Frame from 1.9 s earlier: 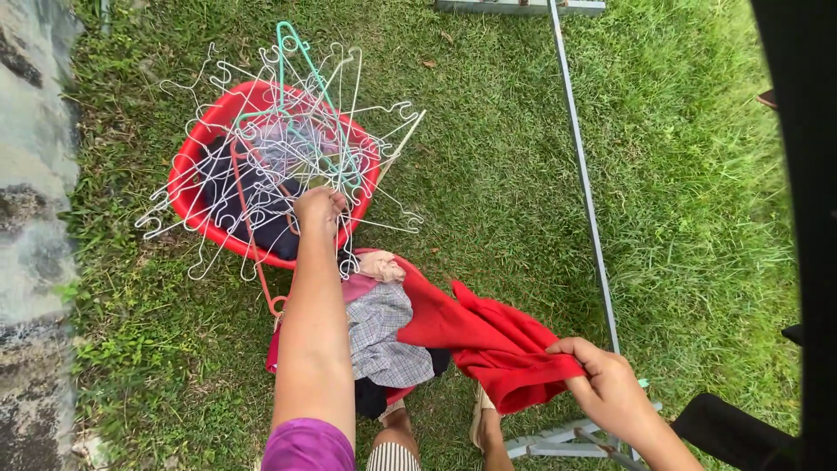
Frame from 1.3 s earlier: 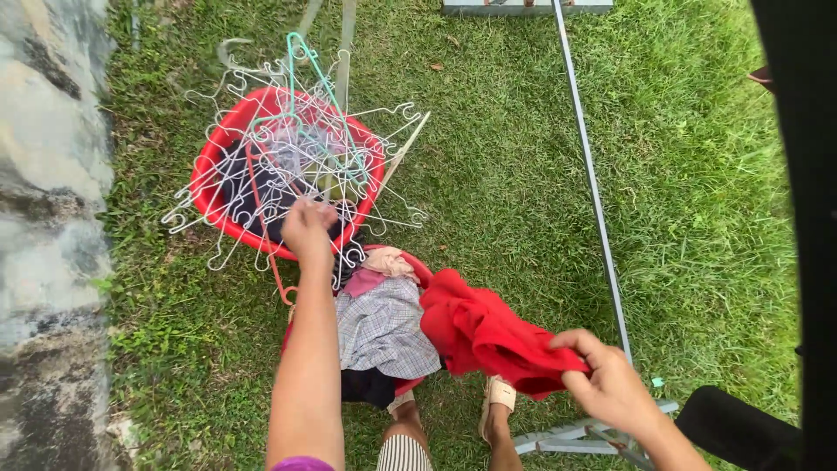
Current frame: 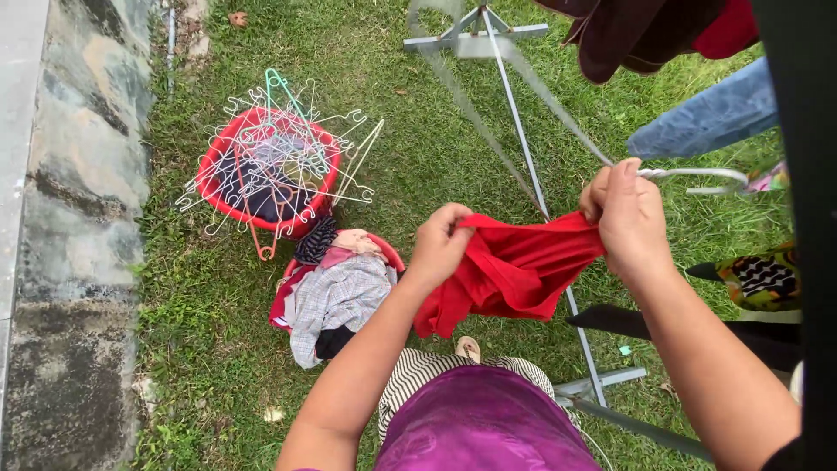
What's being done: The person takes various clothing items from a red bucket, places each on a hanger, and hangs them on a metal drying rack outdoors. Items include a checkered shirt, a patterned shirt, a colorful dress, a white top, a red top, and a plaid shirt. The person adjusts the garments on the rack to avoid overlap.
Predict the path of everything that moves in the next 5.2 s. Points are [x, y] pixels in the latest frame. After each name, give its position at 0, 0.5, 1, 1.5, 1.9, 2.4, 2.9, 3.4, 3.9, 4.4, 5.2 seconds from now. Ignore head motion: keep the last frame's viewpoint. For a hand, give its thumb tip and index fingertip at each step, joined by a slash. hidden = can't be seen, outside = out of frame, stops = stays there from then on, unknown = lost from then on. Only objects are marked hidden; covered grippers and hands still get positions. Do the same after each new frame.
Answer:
red long-sleeved top: [513, 266] [464, 230] [395, 239] [473, 260] [457, 239] [527, 252] [495, 247] [438, 276] [448, 235] [463, 233] [469, 254]
white wire hanger: [575, 150] [658, 211] [575, 217] [636, 176] [571, 206] [593, 195] [616, 208] [428, 214] [449, 220] [506, 216] [506, 200]
left hand: [474, 227]/[474, 217] [445, 162]/[435, 180] [493, 174]/[477, 190] [444, 165]/[437, 172] [575, 209]/[569, 203] [542, 201]/[533, 178] [509, 213]/[503, 198] [359, 221]/[361, 215] [380, 232]/[381, 226] [456, 210]/[449, 205] [474, 204]/[473, 195]
right hand: [632, 154]/[606, 210] [675, 196]/[676, 247] [560, 200]/[568, 228] [631, 154]/[649, 188] [567, 176]/[573, 223] [596, 177]/[593, 207] [506, 271]/[507, 252] [534, 283]/[534, 267] [544, 237]/[545, 224] [518, 195]/[522, 202] [566, 243]/[565, 223]

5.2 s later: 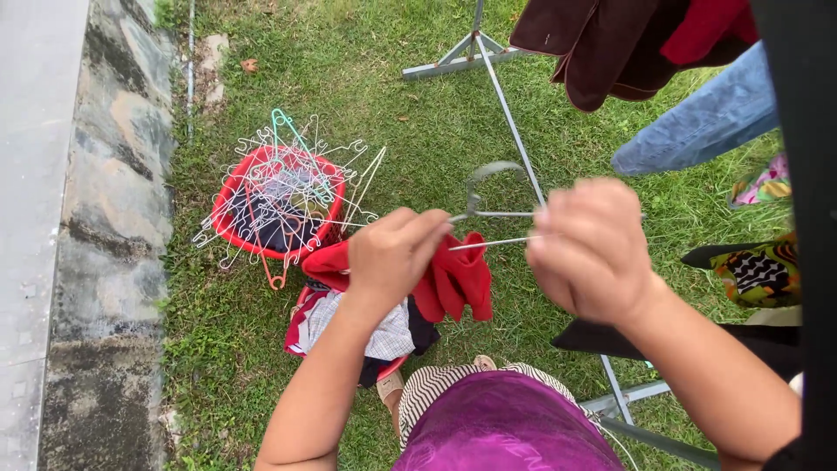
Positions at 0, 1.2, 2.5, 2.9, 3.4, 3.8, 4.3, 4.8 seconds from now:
red long-sleeved top: [445, 277] [438, 301] [512, 314] [494, 302] [508, 257] [602, 270] [835, 312] hidden
white wire hanger: [471, 225] [378, 261] [499, 265] [451, 258] [496, 241] [624, 225] outside hidden
left hand: [446, 229]/[446, 221] [319, 282]/[329, 275] [437, 279]/[429, 259] [393, 277]/[389, 275] [408, 286]/[398, 258] [417, 271]/[423, 263] [779, 123]/[731, 137] unknown
right hand: [525, 265]/[521, 246] [511, 274]/[517, 265] [529, 254]/[505, 266] [574, 277]/[578, 264] [624, 248]/[614, 246] [776, 263]/[755, 245] outside outside

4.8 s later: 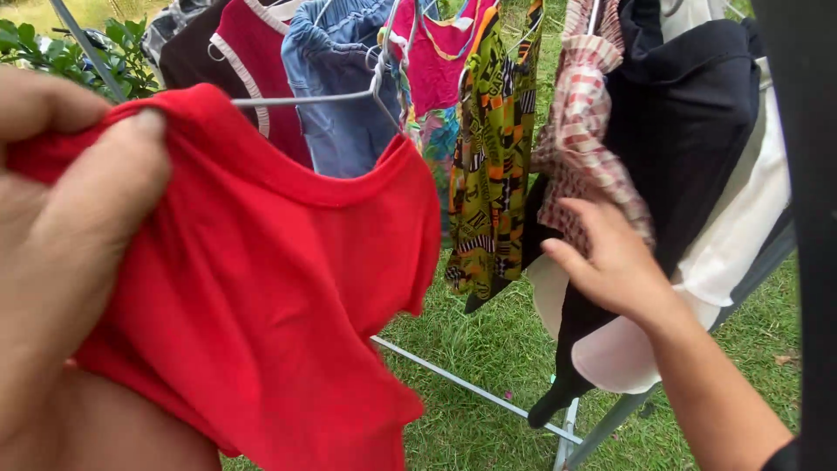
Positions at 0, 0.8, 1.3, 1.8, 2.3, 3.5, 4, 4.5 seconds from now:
red long-sleeved top: [275, 288] [439, 128] [493, 135] stops
white wire hanger: [366, 94] outside outside stops
red and white checkered garment: [582, 137] [571, 102] [636, 75] [636, 75] [636, 75] [619, 87] [646, 116] [708, 26]
white top: [713, 255] [713, 255] [713, 255] [617, 265] [706, 248] [774, 298] [720, 298] [780, 346]
black trousers: [667, 170] [629, 146] [632, 119] [652, 36] [811, 89] [752, 167] [690, 203] [744, 220]
white wire hanger with notched ends: hidden [821, 45] [821, 45] [817, 49] outside outside stops
left hand: [166, 127]/[140, 129] outside [459, 30]/[442, 6] [704, 102]/[698, 37] outside [626, 100]/[557, 63] [643, 86]/[632, 36] [676, 129]/[721, 73]
right hand: [545, 247]/[557, 200] [512, 223]/[517, 163] [810, 108]/outside [811, 98]/[813, 71] outside [822, 133]/outside [783, 124]/outside outside

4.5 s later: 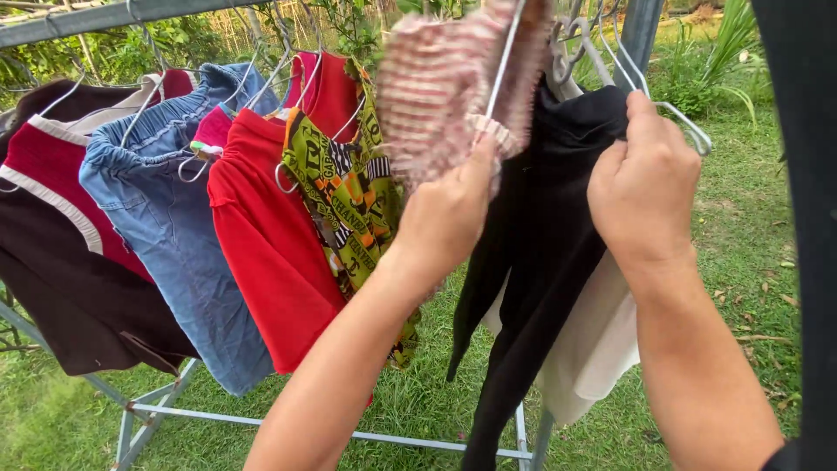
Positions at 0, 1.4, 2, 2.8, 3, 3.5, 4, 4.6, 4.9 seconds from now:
red long-sleeved top: [268, 242] [284, 267] [362, 250] [425, 238] [463, 275] stops
white wire hanger: [275, 73] [271, 82] [335, 73] [383, 66] hidden hidden hidden hidden hidden
red and white checkered garment: [458, 105] [504, 180] [504, 180] [504, 180] [504, 180] hidden hidden hidden hidden
yellow and black patterned garment: [347, 209] [347, 241] [390, 225] [465, 233] [438, 237] hidden hidden hidden hidden
white top: [595, 340] [570, 260] [570, 260] [570, 260] [570, 260] hidden hidden hidden hidden
black trousers: [543, 242] [540, 195] [540, 195] [540, 195] [540, 195] hidden hidden hidden hidden
left hand: [472, 180]/[486, 134] [260, 146]/[215, 123] [313, 144]/[322, 134] [370, 156]/[355, 126] [359, 232]/[325, 182] outside outside outside outside
right hand: [623, 145]/[632, 93] [279, 119]/[321, 99] [382, 118]/[376, 123] [460, 128]/[469, 106] [427, 164]/[457, 112] outside outside outside outside

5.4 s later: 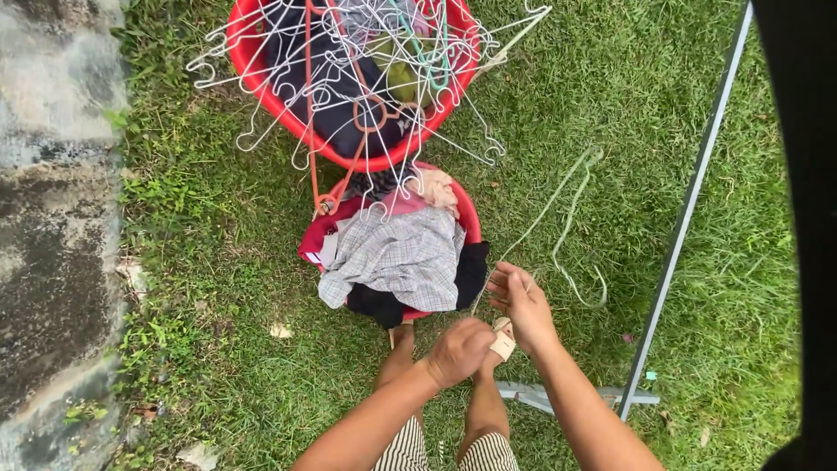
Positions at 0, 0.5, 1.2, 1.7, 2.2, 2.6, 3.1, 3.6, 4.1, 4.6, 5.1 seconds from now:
pale bent wire hanger: [549, 242] [584, 270] [616, 320] [757, 436] outside outside outside outside outside outside outside
grey plaid shirt: [392, 256] [411, 257] [442, 328] outside outside outside outside outside outside outside outside
left hand: [491, 338]/[489, 342] [384, 251]/[383, 248] [450, 368]/[458, 359] outside outside outside outside outside outside outside outside
right hand: [516, 275]/[506, 262] [548, 293]/[537, 284] [547, 384]/[545, 366] outside outside outside outside outside outside outside outside

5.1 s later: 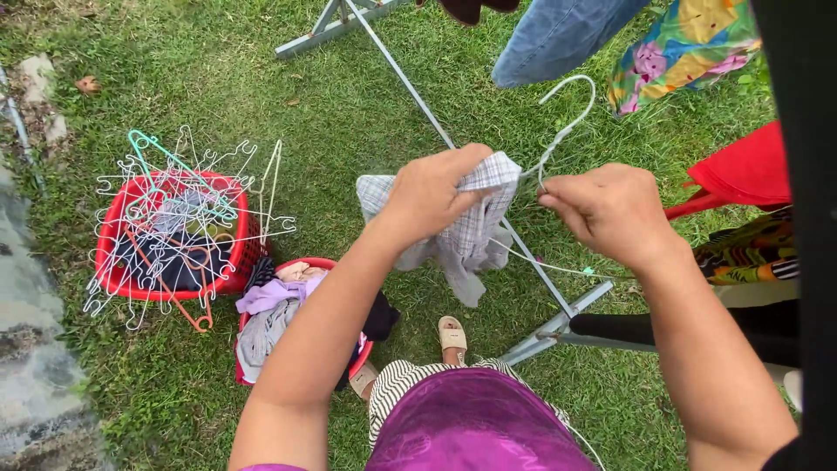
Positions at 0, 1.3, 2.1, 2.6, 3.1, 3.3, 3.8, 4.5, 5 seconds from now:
pale bent wire hanger: [536, 177] [396, 101] [524, 156] [529, 34] outside hidden hidden hidden hidden
grey plaid shirt: [458, 222] [426, 196] [473, 239] [506, 268] [664, 376] [785, 289] outside outside outside
left hand: [493, 182]/[493, 161] [329, 159]/[338, 165] [432, 174]/[440, 165] [434, 100]/[426, 88] [636, 240]/[636, 178] [682, 173]/[731, 109] [792, 153]/[835, 29] outside outside
right hand: [544, 201]/[540, 186] [548, 177]/[563, 182] [558, 148]/[547, 113] [655, 343]/[624, 290] outside outside unknown

